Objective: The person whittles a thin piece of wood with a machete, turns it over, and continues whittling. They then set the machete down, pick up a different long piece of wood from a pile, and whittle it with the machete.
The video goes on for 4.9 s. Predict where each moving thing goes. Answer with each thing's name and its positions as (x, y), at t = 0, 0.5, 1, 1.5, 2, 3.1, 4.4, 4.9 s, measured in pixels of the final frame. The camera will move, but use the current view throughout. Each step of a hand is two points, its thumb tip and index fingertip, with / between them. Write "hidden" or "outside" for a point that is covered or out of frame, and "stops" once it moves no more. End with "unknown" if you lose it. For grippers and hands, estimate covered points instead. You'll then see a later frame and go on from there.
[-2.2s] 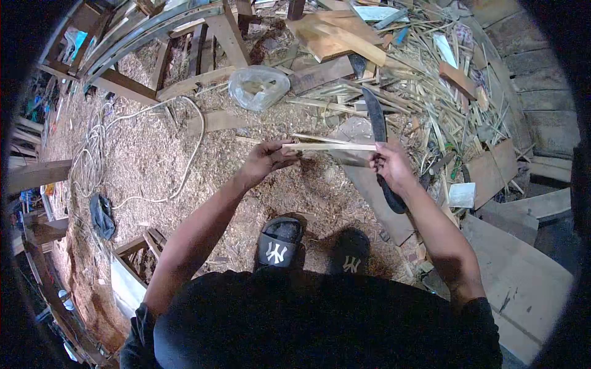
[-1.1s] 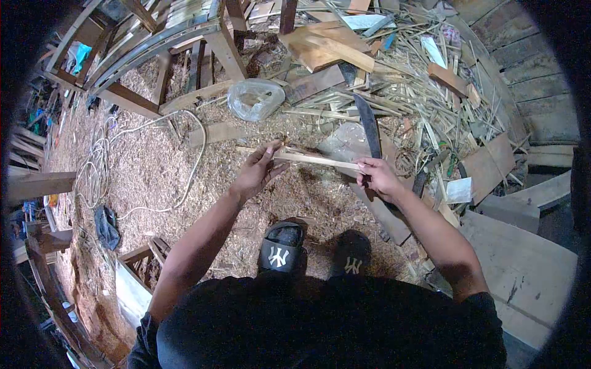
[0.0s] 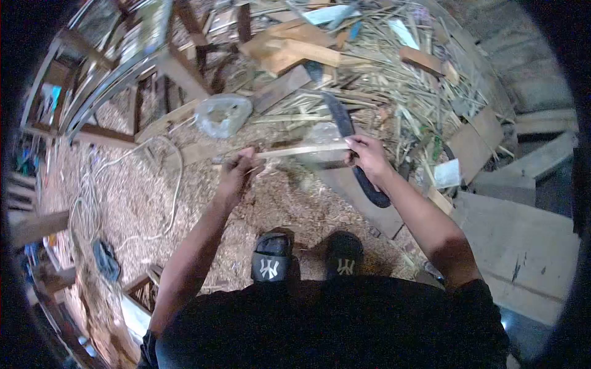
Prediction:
pale thin wood strip: (300, 150) (360, 112) (333, 115) (329, 117) (351, 115) (387, 120) (409, 114) hidden
left hand: (248, 151)/(256, 153) (242, 141)/(245, 149) (247, 145)/(250, 149) (236, 147)/(243, 150) (260, 120)/(262, 118) (275, 130)/(275, 128) (284, 84)/(291, 68) outside
right hand: (348, 139)/(346, 140) (403, 111)/(399, 112) (395, 110)/(390, 109) (402, 110)/(397, 111) (398, 107)/(393, 108) (415, 121)/(415, 119) (455, 120)/(462, 110) (458, 63)/(466, 56)

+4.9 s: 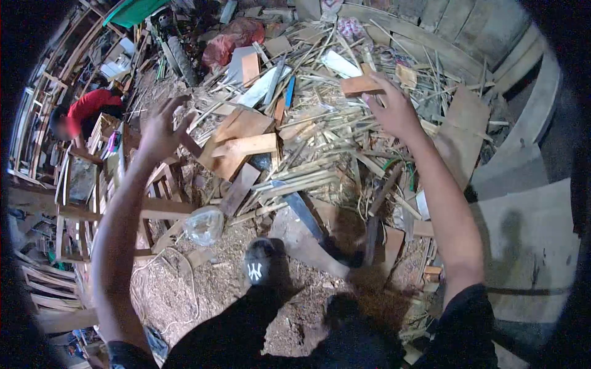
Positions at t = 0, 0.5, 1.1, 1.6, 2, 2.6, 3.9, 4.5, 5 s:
long slender wood stick: hidden hidden hidden (302, 63) (304, 65) (303, 74) (295, 158) (296, 181) (296, 181)
short dark grey wood batten: hidden hidden hidden (291, 104) (296, 100) (298, 96) (311, 110) stops
left hand: (190, 114)/(185, 97) (240, 120)/(236, 107) (248, 115)/(242, 108) (249, 116)/(243, 107) (250, 117)/(243, 108) (250, 121)/(244, 111) (242, 141)/(239, 140) (262, 111)/(259, 106) (270, 112)/(266, 104)
right hand: (368, 92)/(377, 74) (328, 95)/(333, 80) (291, 81)/(298, 77) (283, 85)/(291, 78) (287, 85)/(295, 74) (299, 91)/(298, 82) (340, 141)/(341, 140) (338, 127)/(340, 122) (327, 79)/(329, 73)

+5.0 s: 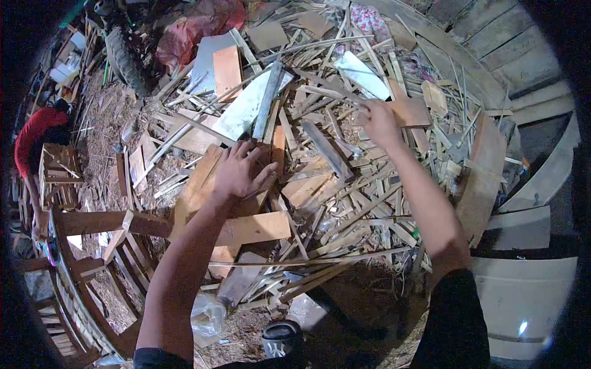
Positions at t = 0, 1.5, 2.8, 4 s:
reddish-brown rectangular board: (406, 113) (386, 153) (389, 171) (389, 171)
right hand: (360, 109)/(362, 99) (381, 130)/(379, 127) (416, 111)/(418, 114) (397, 114)/(406, 113)

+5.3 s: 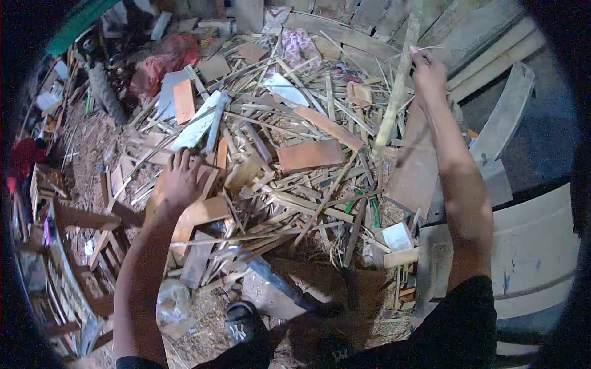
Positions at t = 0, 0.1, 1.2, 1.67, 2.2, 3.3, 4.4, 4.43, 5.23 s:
black-handled machete: (283, 285) (283, 285) (283, 285) (283, 285) (285, 278) (289, 306) (282, 303) (281, 301) (283, 295)
long split bamboo slat: (398, 88) (406, 106) outside outside (197, 359) (207, 347) (214, 317) (213, 316) (195, 283)
left hand: (207, 169)/(202, 152) (203, 173)/(196, 155) outside/(189, 355) outside outside/(156, 368) outside/(175, 361) outside/(187, 365) outside/(188, 367) (171, 293)/(173, 274)
right hand: (414, 45)/(410, 47) (407, 61)/(403, 64) (257, 321)/(254, 313) (245, 331)/(242, 321) (312, 312)/(312, 295) (328, 360)/(330, 348) (300, 339)/(311, 327) (299, 338)/(311, 326) (305, 326)/(313, 315)

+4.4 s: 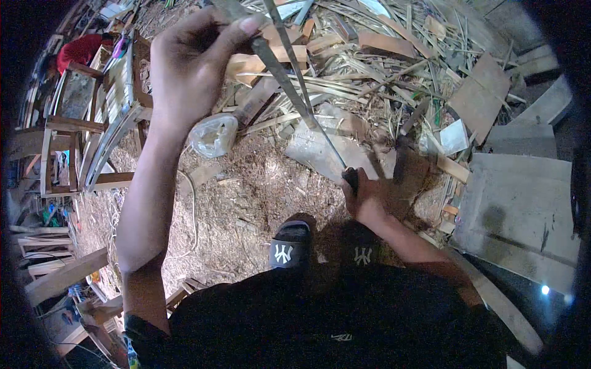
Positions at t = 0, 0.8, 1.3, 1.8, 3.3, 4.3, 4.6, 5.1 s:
long split bamboo slat: (276, 70) (267, 57) (212, 105) (209, 112) (219, 121) (216, 105) (287, 53) (297, 77)
left hand: (250, 23)/(243, 33) (245, 46)/(250, 47) (321, 56)/(325, 34) (324, 74)/(325, 53) (314, 78)/(308, 62) (208, 7)/outside outside outside/(244, 39)
right hand: (341, 181)/(357, 175) (350, 174)/(361, 169) (351, 174)/(363, 172) (350, 175)/(363, 172) (355, 173)/(369, 171) (355, 173)/(369, 172) (351, 174)/(366, 174) (346, 177)/(361, 182)

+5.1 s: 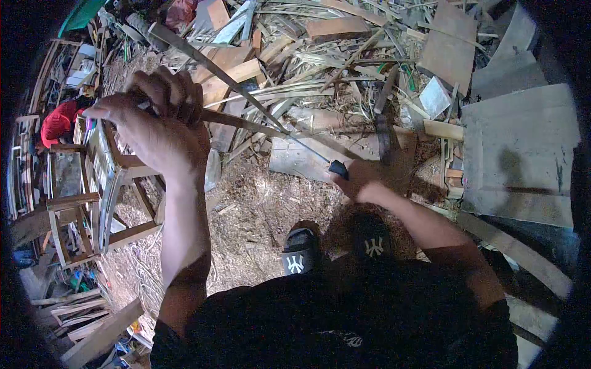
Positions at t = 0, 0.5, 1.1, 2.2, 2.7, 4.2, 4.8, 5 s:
black-handled machete: (312, 152) (306, 159) (311, 145) (298, 153) (305, 159) (347, 136) (346, 98) (342, 111)
long split bamboo slat: (208, 116) (207, 126) (173, 134) (182, 160) (183, 158) (216, 141) (237, 126) (228, 133)
left hand: (84, 108)/(150, 105) (85, 127)/(167, 117) (77, 141)/(131, 128) (79, 213)/(131, 183) (73, 202)/(133, 179) (125, 112)/(140, 99) (151, 94)/(145, 82) (139, 102)/(129, 87)
right hand: (329, 176)/(348, 175) (314, 191)/(326, 189) (318, 185)/(328, 192) (318, 184)/(328, 190) (317, 185)/(323, 180) (353, 181)/(358, 184) (370, 159)/(366, 166) (365, 168)/(366, 173)

